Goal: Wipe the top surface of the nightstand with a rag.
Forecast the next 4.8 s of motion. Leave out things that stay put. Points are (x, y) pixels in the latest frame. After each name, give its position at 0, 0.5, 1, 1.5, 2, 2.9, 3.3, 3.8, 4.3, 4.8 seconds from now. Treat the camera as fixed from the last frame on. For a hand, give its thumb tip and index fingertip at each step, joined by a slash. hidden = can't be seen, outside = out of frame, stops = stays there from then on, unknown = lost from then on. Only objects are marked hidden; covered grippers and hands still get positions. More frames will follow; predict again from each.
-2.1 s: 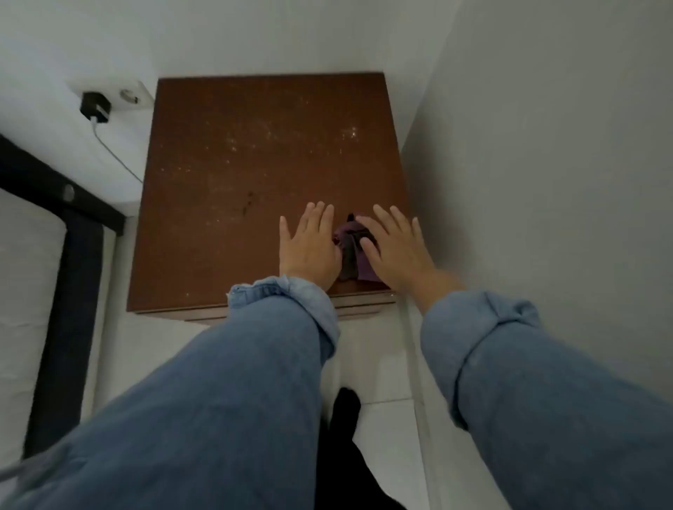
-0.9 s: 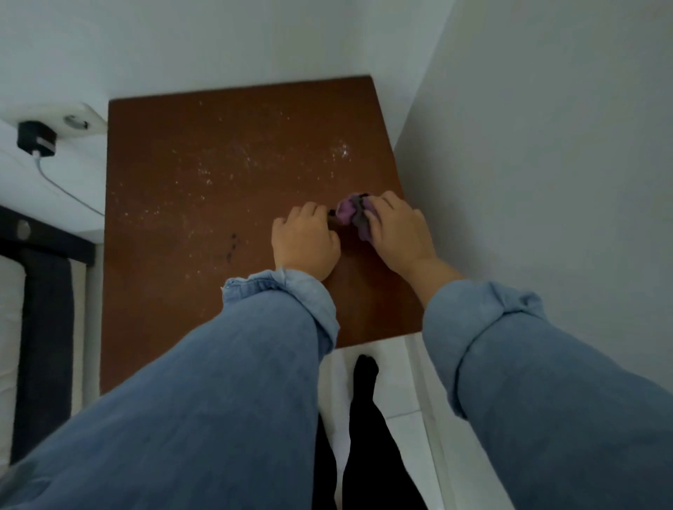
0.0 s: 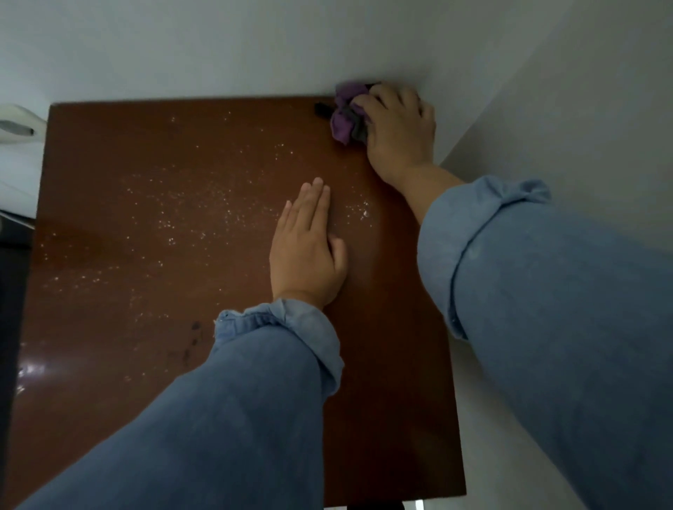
purple and gray rag: (355, 114) (369, 263) (370, 363) (330, 164) (303, 126) (331, 343) (333, 379) outside (371, 462) (247, 180)
left hand: (332, 232)/(323, 186) (327, 232)/(323, 185) (332, 229)/(322, 186) (269, 244)/(267, 197) (269, 248)/(269, 198) (270, 298)/(266, 248) (282, 386)/(276, 338) (283, 390)/(278, 340) (285, 389)/(278, 339) (194, 259)/(191, 213)
right hand: (370, 117)/(358, 98) (383, 269)/(369, 248) (382, 367)/(374, 346) (335, 159)/(315, 151) (311, 130)/(303, 105) (340, 336)/(321, 314) (346, 368)/(326, 343) outside/(357, 505) (382, 429)/(337, 421) (257, 166)/(234, 139)

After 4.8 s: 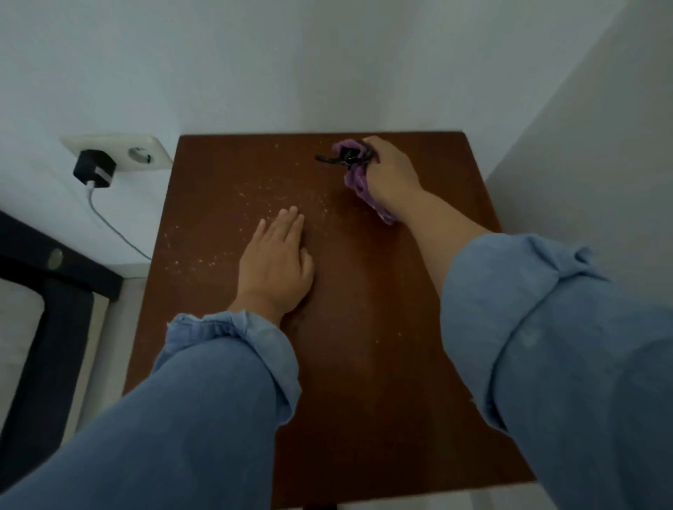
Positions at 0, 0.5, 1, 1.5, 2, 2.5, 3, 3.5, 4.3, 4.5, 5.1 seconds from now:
purple and gray rag: (360, 174) (343, 148) (355, 284) (397, 377) (303, 164) (290, 153) (296, 258) (305, 407) (252, 144) (255, 150) (239, 302)
left hand: (302, 243)/(298, 209) (303, 245)/(300, 207) (299, 242)/(299, 207) (298, 235)/(299, 207) (236, 252)/(238, 215) (234, 247)/(238, 214) (235, 246)/(239, 213) (225, 272)/(225, 234) (200, 247)/(204, 217) stops
right hand: (366, 164)/(343, 148) (351, 149)/(340, 135) (371, 293)/(347, 277) (386, 352)/(366, 360) (307, 149)/(283, 149) (292, 157)/(282, 141) (307, 256)/(287, 247) (319, 407)/(284, 392) (254, 132)/(248, 123) (260, 151)/(249, 134) (248, 302)/(230, 293)

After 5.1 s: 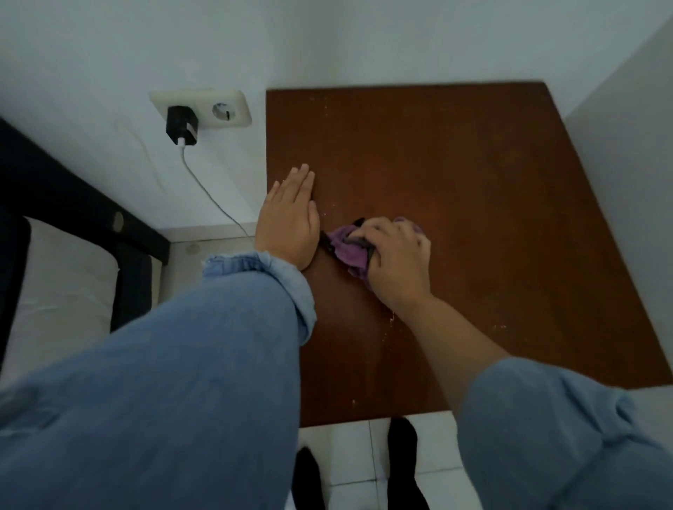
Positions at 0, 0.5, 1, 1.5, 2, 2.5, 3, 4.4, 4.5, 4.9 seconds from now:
purple and gray rag: (360, 248) (383, 250) (301, 103) (281, 111) (290, 170) (288, 167) (292, 234) (307, 390) (312, 413) (430, 377)
left hand: (311, 202)/(309, 172) (307, 212)/(291, 169) (299, 209)/(269, 176) (300, 207)/(269, 173) (292, 219)/(270, 179) (306, 331)/(269, 278) (303, 332)/(267, 282) (318, 413)/(283, 379) (303, 410)/(283, 388) (376, 424)/(333, 360)
right hand: (372, 247)/(347, 241) (385, 228)/(364, 240) (310, 73)/(287, 70) (286, 116)/(276, 98) (296, 172)/(275, 154) (294, 172)/(275, 158) (299, 238)/(281, 223) (317, 396)/(294, 373) (324, 423)/(300, 398) (427, 362)/(389, 348)

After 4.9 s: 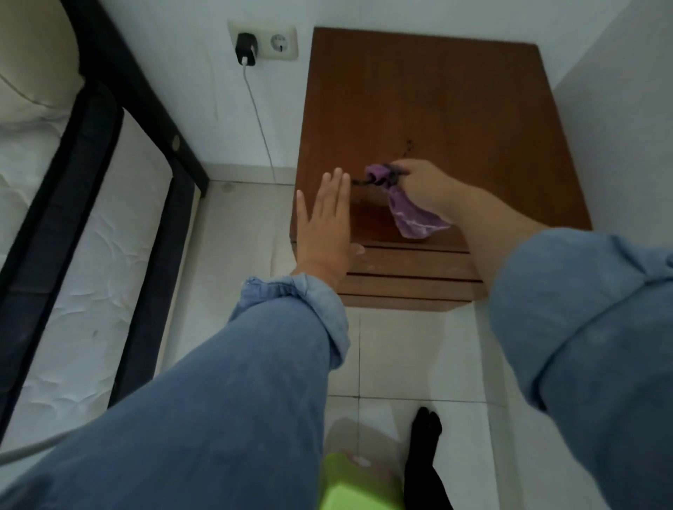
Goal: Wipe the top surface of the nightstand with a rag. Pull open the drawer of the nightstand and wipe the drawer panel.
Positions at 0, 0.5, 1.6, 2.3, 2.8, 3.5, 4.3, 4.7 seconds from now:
purple and gray rag: (405, 202) (386, 161) (449, 174) (531, 245) (512, 192) (564, 300) (538, 289) (537, 294)
left hand: (363, 241)/(339, 170) (384, 244)/(369, 171) (429, 288)/(430, 231) (479, 285)/(487, 227) (489, 291)/(493, 227) (436, 303)/(443, 249) (345, 246)/(286, 236) (350, 239)/(286, 237)
right hand: (403, 185)/(379, 181) (397, 167)/(379, 152) (465, 179)/(444, 165) (540, 231)/(518, 218) (522, 195)/(503, 178) (569, 283)/(550, 272) (556, 273)/(581, 259) (547, 275)/(566, 256)

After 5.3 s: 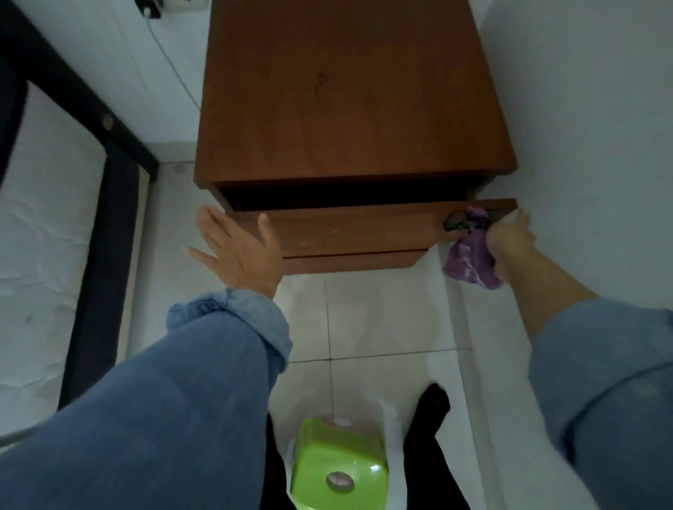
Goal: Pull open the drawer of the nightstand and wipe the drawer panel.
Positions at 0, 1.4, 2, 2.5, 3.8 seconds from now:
purple and gray rag: (472, 250) (413, 212) (319, 216) (304, 220) (335, 240)
left hand: (263, 217)/(205, 207) (311, 255)/(288, 202) (290, 259)/(268, 205) (213, 252)/(200, 221) (269, 269)/(236, 225)
right hand: (495, 226)/(521, 213) (422, 215)/(426, 187) (324, 235)/(323, 195) (315, 233)/(311, 196) (351, 246)/(345, 221)

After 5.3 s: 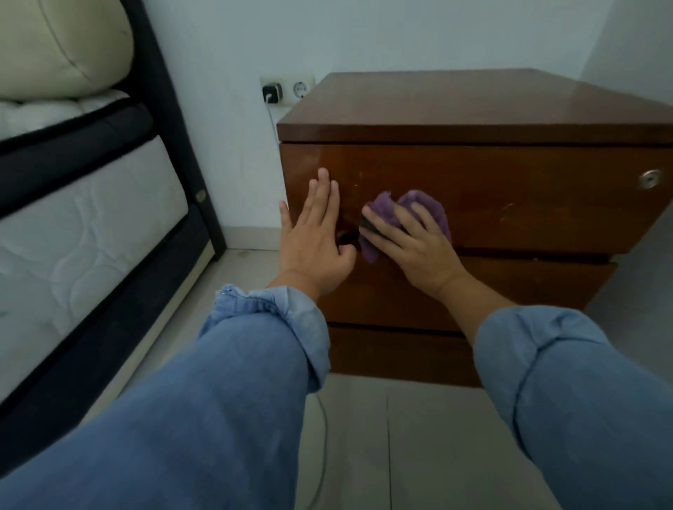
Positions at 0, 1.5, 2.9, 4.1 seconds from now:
purple and gray rag: (402, 221) (331, 230) (552, 174) (558, 269)
left hand: (349, 243)/(336, 179) (279, 202)/(286, 185) (450, 212)/(466, 156) (522, 206)/(548, 153)
right hand: (397, 242)/(363, 220) (327, 244)/(303, 221) (542, 186)/(570, 152) (550, 285)/(564, 255)

